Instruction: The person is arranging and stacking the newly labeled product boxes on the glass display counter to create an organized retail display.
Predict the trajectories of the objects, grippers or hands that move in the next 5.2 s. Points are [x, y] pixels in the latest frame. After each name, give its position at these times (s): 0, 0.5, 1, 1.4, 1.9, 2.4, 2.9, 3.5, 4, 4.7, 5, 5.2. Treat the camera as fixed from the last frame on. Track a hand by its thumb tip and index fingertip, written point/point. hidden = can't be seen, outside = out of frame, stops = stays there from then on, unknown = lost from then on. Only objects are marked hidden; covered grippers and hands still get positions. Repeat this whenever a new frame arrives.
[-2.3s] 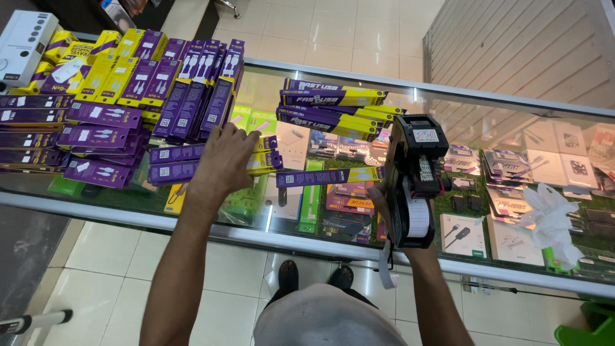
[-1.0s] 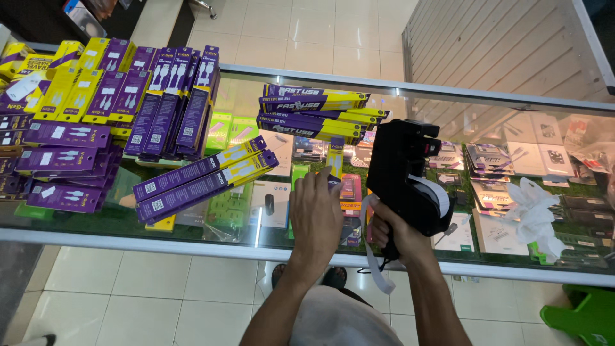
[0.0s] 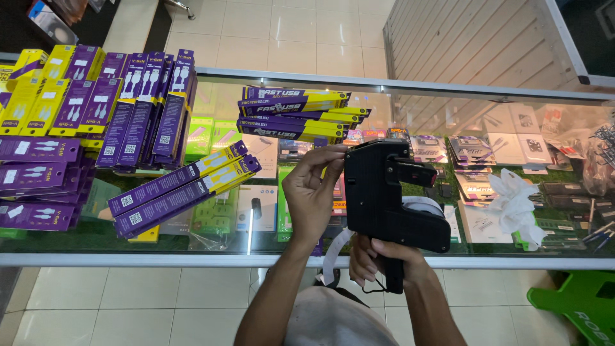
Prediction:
black price label gun: [389, 197] [391, 198] [461, 179] [431, 183] [424, 178] [430, 195] [418, 173] [406, 179] [404, 180] [400, 176] [410, 174] [405, 176]
purple and yellow USB cable box: hidden hidden [325, 194] [325, 194] [318, 190] [325, 194] [336, 179] [339, 175] [297, 183] [209, 206] stops
left hand: [341, 161]/[342, 156] [333, 164]/[340, 162] [350, 223]/[343, 158] [352, 226]/[344, 166] [329, 200]/[306, 188] [336, 212]/[306, 184] [321, 183]/[337, 170] [335, 178]/[338, 166] [309, 193]/[291, 170] [259, 207]/[266, 182] [300, 157]/[315, 128] [304, 152]/[311, 136]
right hand: [373, 245]/[373, 255] [381, 252]/[378, 265] [377, 216]/[389, 222] [354, 219]/[355, 224] [360, 198]/[353, 205] [349, 202]/[347, 210] [339, 174]/[342, 184] [343, 177]/[340, 176] [351, 186]/[353, 176] [341, 168]/[360, 172] [351, 175]/[366, 167] [352, 181]/[363, 180]

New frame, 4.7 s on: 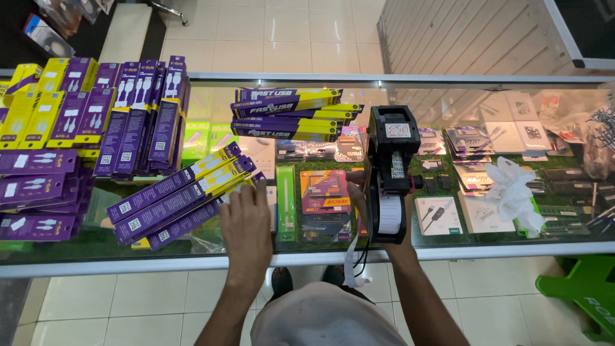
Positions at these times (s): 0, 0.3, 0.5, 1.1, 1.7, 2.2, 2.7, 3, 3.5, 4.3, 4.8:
black price label gun: [391, 171] [402, 169] [397, 171] [399, 162] [393, 169] [385, 185] [382, 190] [423, 178] [431, 179] stops
purple and yellow USB cable box: [284, 129] [286, 128] [286, 138] [336, 172] [329, 203] [335, 207] [335, 207] [335, 207] [335, 207] [338, 194] [351, 197]
left hand: [255, 209]/[260, 185] [294, 158]/[306, 129] [297, 152]/[303, 137] [350, 178]/[341, 160] [345, 193]/[316, 181] [333, 159]/[332, 139] [328, 156]/[331, 155] [339, 187]/[319, 139] [361, 221]/[337, 142] [348, 205]/[330, 181] [361, 209]/[344, 176]
right hand: [331, 167]/[352, 169] [342, 173]/[359, 164] [344, 179]/[356, 178] [352, 178]/[364, 190] [347, 189]/[362, 223] [373, 230]/[375, 240] [372, 241]/[376, 251] [374, 216]/[371, 227] [356, 211]/[372, 212] [358, 197]/[369, 200] [349, 193]/[367, 196]

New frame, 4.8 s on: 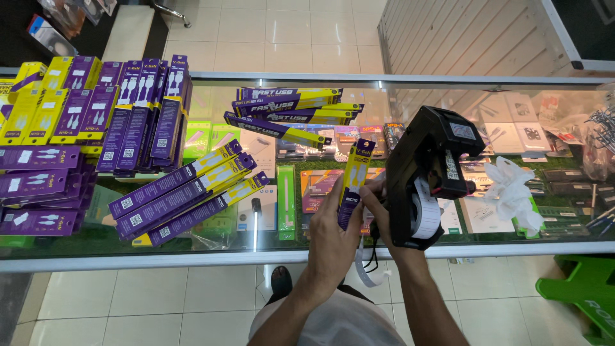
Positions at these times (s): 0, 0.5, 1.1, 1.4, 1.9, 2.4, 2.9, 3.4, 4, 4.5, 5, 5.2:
black price label gun: [430, 175] [434, 180] [423, 185] [418, 181] [384, 173] [413, 173] [429, 181] [439, 199] [431, 193] [417, 192] [414, 185] [415, 182]
purple and yellow USB cable box: [351, 192] [355, 192] [336, 193] [308, 201] [293, 210] [311, 207] [316, 203] [323, 204] [322, 206] [283, 206] [280, 205] [272, 209]
left hand: [360, 203]/[344, 171] [349, 196]/[348, 174] [341, 193]/[332, 178] [316, 210]/[302, 189] [306, 209]/[299, 184] [326, 210]/[326, 188] [330, 206]/[335, 188] [338, 209]/[334, 191] [334, 207]/[339, 189] [281, 209]/[303, 210] [294, 203]/[293, 193] [299, 205]/[289, 182]
right hand: [348, 189]/[366, 192] [352, 183]/[365, 185] [347, 185]/[358, 172] [351, 185]/[355, 171] [329, 190]/[331, 172] [349, 180]/[351, 162] [348, 175]/[355, 160] [360, 180]/[369, 171] [347, 174]/[362, 173] [335, 190]/[337, 171] [332, 183]/[342, 174] [329, 187]/[343, 167]

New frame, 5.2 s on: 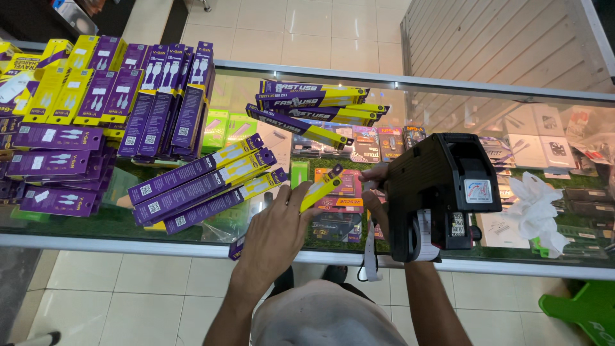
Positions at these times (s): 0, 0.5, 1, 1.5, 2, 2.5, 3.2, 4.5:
black price label gun: [442, 194] [438, 190] [417, 188] [414, 192] [428, 183] [431, 181] [408, 190] [472, 182]
purple and yellow USB cable box: [293, 210] [278, 217] [228, 210] [222, 201] stops
purple and yellow USB cable box: [298, 127] [298, 127] [298, 127] [298, 127] [315, 138] [340, 164] [341, 187] [341, 187]
left hand: [320, 207]/[310, 182] [309, 220]/[305, 191] [246, 201]/[262, 181] [288, 195]/[284, 173] [343, 149]/[344, 145] [347, 175]/[345, 145] [353, 156]/[354, 136] [385, 215]/[382, 153]
right hand: [350, 191]/[366, 171] [361, 195]/[364, 174] [347, 191]/[350, 181] [359, 192]/[356, 187] [371, 197]/[368, 198] [390, 191]/[374, 196] [370, 213]/[364, 230] [399, 206]/[386, 216]

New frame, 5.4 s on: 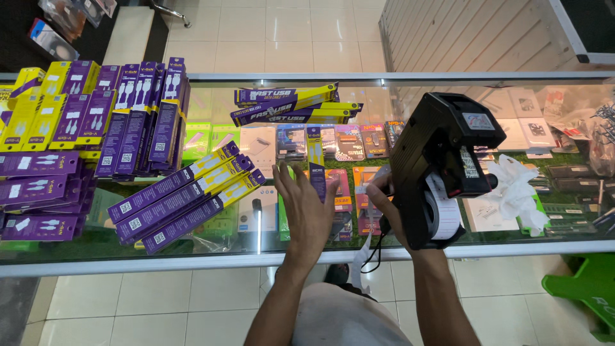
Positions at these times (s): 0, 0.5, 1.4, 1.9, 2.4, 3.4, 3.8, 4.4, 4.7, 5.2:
black price label gun: [442, 168] [421, 168] [416, 188] [414, 183] [388, 181] [403, 179] [411, 176] [419, 175] [400, 176] [389, 182]
purple and yellow USB cable box: [317, 178] [334, 178] [326, 184] [271, 205] [205, 210] stops
purple and yellow USB cable box: [283, 106] [283, 106] [283, 106] [283, 106] [283, 106] [281, 109] [311, 141] [319, 165] [319, 174] [318, 183]
left hand: [337, 178]/[297, 164] [340, 201]/[319, 163] [325, 190]/[328, 175] [283, 205]/[276, 178] [221, 207]/[218, 184] [282, 118]/[279, 107] [311, 153]/[312, 143] [330, 173]/[310, 158] [342, 189]/[308, 177] [321, 164]/[312, 148]
right hand: [366, 181]/[372, 192] [353, 181]/[352, 189] [356, 186]/[360, 188] [346, 182]/[357, 181] [340, 191]/[343, 190] [352, 184]/[357, 201] [351, 184]/[357, 185] [364, 191]/[347, 207] [355, 195]/[355, 225] [346, 203]/[357, 239]

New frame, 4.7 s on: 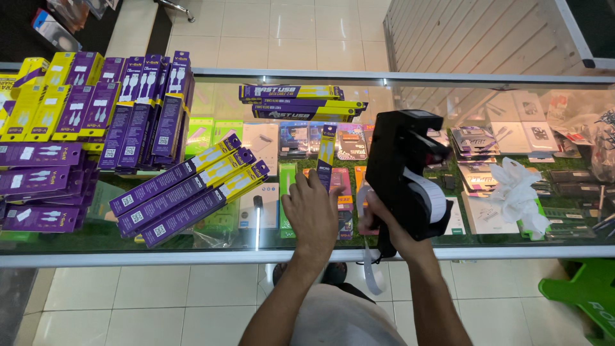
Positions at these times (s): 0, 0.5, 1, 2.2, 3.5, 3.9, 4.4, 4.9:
black price label gun: [406, 176] [395, 182] [399, 186] [434, 154] [438, 171] [436, 175] [459, 191] [430, 181]
purple and yellow USB cable box: [324, 173] [325, 181] [325, 181] [325, 181] [349, 180] [348, 181] [332, 185] [306, 197]
left hand: [346, 188]/[313, 175] [328, 162]/[319, 146] [344, 155]/[343, 134] [365, 193]/[354, 135] [344, 189]/[351, 174] [346, 190]/[356, 178] [328, 185]/[345, 201] [317, 201]/[301, 185]
right hand: [361, 194]/[359, 224] [351, 201]/[362, 238] [398, 238]/[389, 251] [362, 186]/[369, 191] [352, 168]/[361, 178] [355, 173]/[352, 179] [350, 184]/[352, 184] [358, 185]/[361, 186]

